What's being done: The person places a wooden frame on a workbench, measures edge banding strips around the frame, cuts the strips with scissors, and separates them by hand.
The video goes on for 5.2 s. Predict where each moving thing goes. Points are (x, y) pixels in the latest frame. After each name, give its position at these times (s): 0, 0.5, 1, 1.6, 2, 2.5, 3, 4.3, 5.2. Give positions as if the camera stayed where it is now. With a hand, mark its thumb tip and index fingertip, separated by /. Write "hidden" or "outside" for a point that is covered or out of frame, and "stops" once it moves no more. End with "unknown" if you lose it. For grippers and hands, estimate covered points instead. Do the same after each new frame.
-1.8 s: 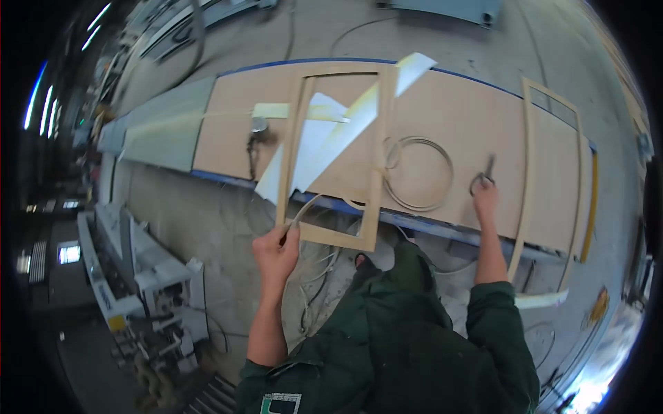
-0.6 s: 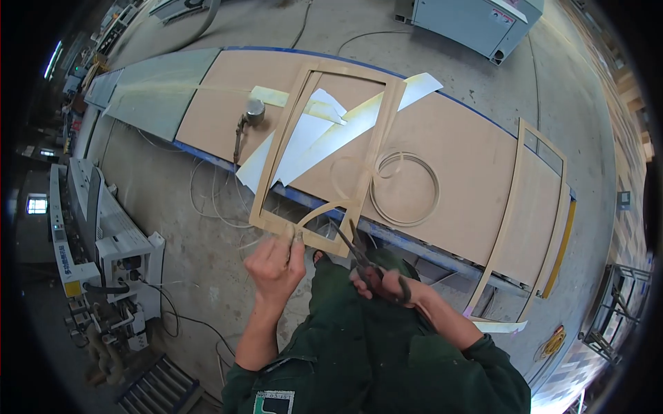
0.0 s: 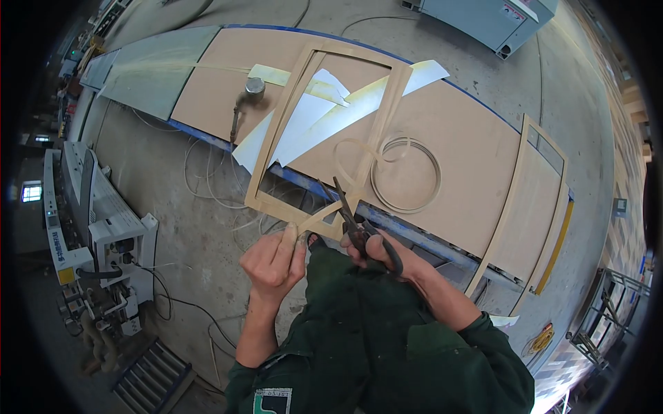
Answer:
black metal scissors: (358, 230) (368, 229) (444, 213) (484, 215) (474, 226) stops
cut length of tan edge banding: (310, 220) (324, 215) (262, 213) (194, 233) (206, 292) (191, 359) (154, 333) (190, 262) (239, 272)
left hand: (295, 240)/(293, 226) (305, 238)/(304, 222) (264, 225)/(259, 214) (201, 251)/(193, 244) (208, 308)/(201, 302) (201, 366)/(200, 365) (171, 354)/(170, 348) (199, 296)/(210, 291) (250, 310)/(259, 291)
right hand: (377, 239)/(344, 247) (366, 242)/(362, 253) (433, 224)/(446, 227) (461, 215)/(466, 216) (396, 235)/(394, 228) (371, 222)/(377, 218) (245, 262)/(247, 257) (232, 317)/(232, 308) (262, 316)/(268, 317)

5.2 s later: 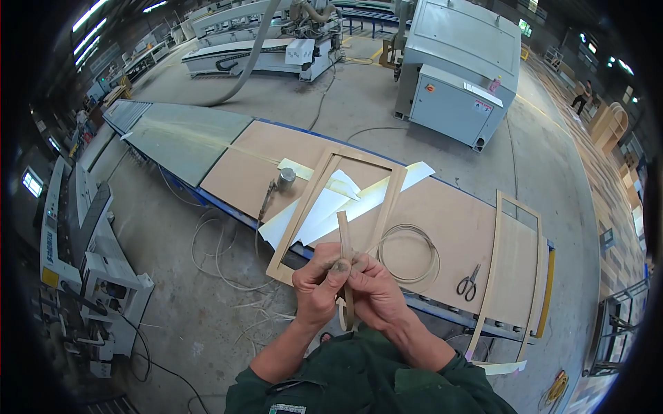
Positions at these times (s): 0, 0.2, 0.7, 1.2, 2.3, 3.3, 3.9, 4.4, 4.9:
cut length of tan edge banding: (344, 238) (349, 235) (367, 237) (380, 229) (203, 312) (273, 344) (254, 334) (275, 334) (292, 327)
left hand: (344, 268)/(350, 257) (346, 270)/(347, 255) (345, 271)/(344, 252) (345, 313)/(339, 311) (65, 286)/(69, 293) (245, 352)/(240, 357) (129, 369)/(127, 380) (203, 365)/(204, 363) (298, 334)/(297, 326)
right hand: (354, 269)/(355, 276) (348, 273)/(341, 273) (431, 152)/(410, 137) (434, 70)/(411, 59) (398, 284)/(389, 287) (301, 334)/(312, 338) (393, 268)/(391, 274) (352, 303)/(355, 304) (310, 321)/(313, 317)

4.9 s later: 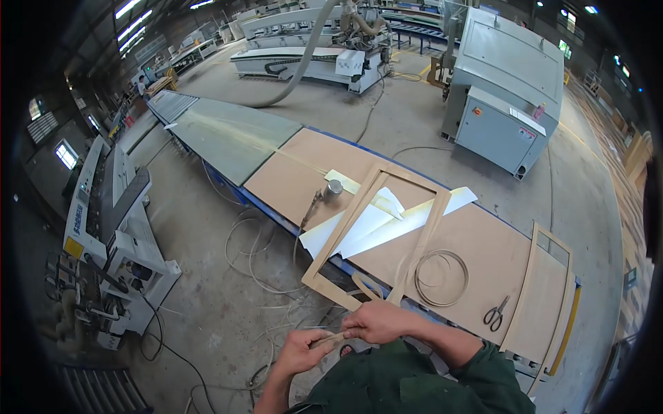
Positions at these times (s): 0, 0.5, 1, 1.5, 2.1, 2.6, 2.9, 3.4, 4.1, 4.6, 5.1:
cut length of tan edge banding: (329, 339) (339, 324) (353, 321) (348, 338) (336, 316) (336, 328) (336, 326) (330, 330) (334, 328) (369, 329) (380, 295)
left hand: (334, 347)/(334, 338) (288, 345)/(290, 342) (351, 333)/(351, 322) (325, 341)/(326, 342) (281, 311)/(283, 314) (277, 327)/(278, 327) (280, 329)/(280, 329) (282, 330)/(285, 330) (284, 332)/(286, 333) (367, 337)/(368, 336) (367, 302)/(366, 306)
right hand: (348, 336)/(351, 332) (396, 307)/(397, 305) (379, 319)/(376, 317) (438, 263)/(427, 252) (386, 320)/(374, 322) (387, 333)/(389, 328) (388, 334)/(386, 325) (373, 333)/(360, 317) (381, 324)/(382, 326) (386, 328)/(383, 324) (492, 313)/(495, 315)

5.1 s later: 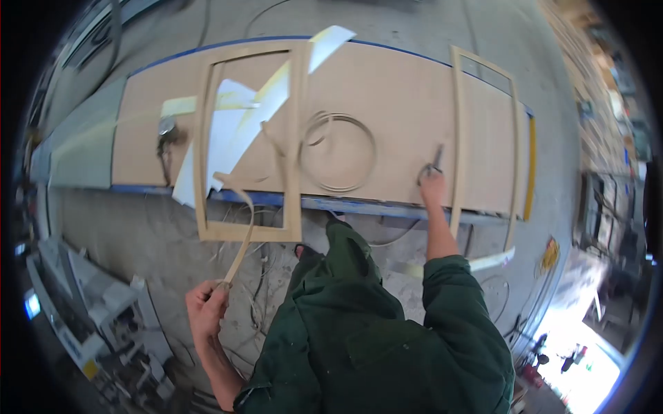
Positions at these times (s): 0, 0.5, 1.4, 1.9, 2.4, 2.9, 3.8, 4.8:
black metal scissors: (433, 168) (431, 171) (229, 297) (230, 293) (241, 281) (384, 172) (411, 164) (411, 164)
coil of edge banding: (337, 152) (337, 152) (337, 152) (337, 152) (337, 152) (337, 152) (337, 152) (354, 152)
cut length of tan edge banding: (236, 264) (208, 254) (209, 276) (215, 278) (213, 273) (163, 316) (225, 392) (242, 377)
left hand: (224, 287)/(228, 289) (197, 285)/(207, 286) (204, 289)/(213, 289) (211, 289)/(219, 291) (209, 284)/(218, 286) (169, 322)/(169, 316) outside outside/(212, 412)
right hand: (425, 176)/(431, 177) (426, 173)/(428, 177) (252, 311)/(253, 289) (248, 317)/(258, 277) (254, 300)/(265, 277) (378, 183)/(396, 180) (391, 168)/(405, 155) (389, 133)/(393, 139)

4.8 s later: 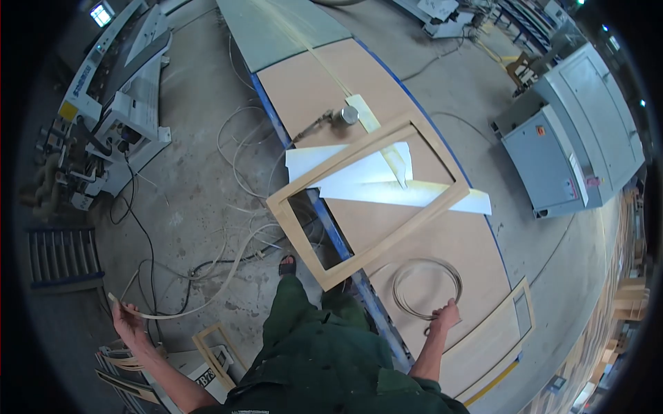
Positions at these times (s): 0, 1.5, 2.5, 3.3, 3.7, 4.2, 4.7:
coil of edge banding: (427, 289) (421, 294) (416, 281) stops
cut length of tan edge banding: (176, 315) (144, 262) (118, 283) (147, 294) (153, 290) (128, 245) (125, 267)
left hand: (114, 302)/(118, 301) (89, 239)/(95, 238) (75, 261)/(80, 260) (77, 267)/(83, 264) (86, 255)/(92, 252) (107, 227)/(107, 221) (120, 267)/(121, 257)
right hand: (451, 299)/(450, 304) (424, 319)/(417, 320) (395, 294)/(404, 297) (421, 250)/(427, 244) (448, 261)/(449, 258) (448, 365)/(437, 350) (155, 279)/(157, 261)

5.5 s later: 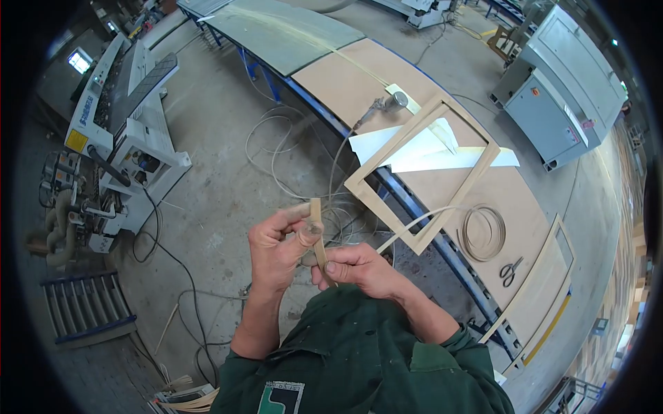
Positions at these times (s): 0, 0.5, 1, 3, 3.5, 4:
cut length of tan edge banding: (318, 236) (265, 245) (312, 238) hidden (421, 231) (462, 234)
left hand: (317, 228)/(312, 216) (94, 175)/(102, 168) (131, 149)/(113, 155) unknown
right hand: (325, 266)/(308, 266) (395, 283)/(385, 273) (464, 290)/(452, 287) unknown

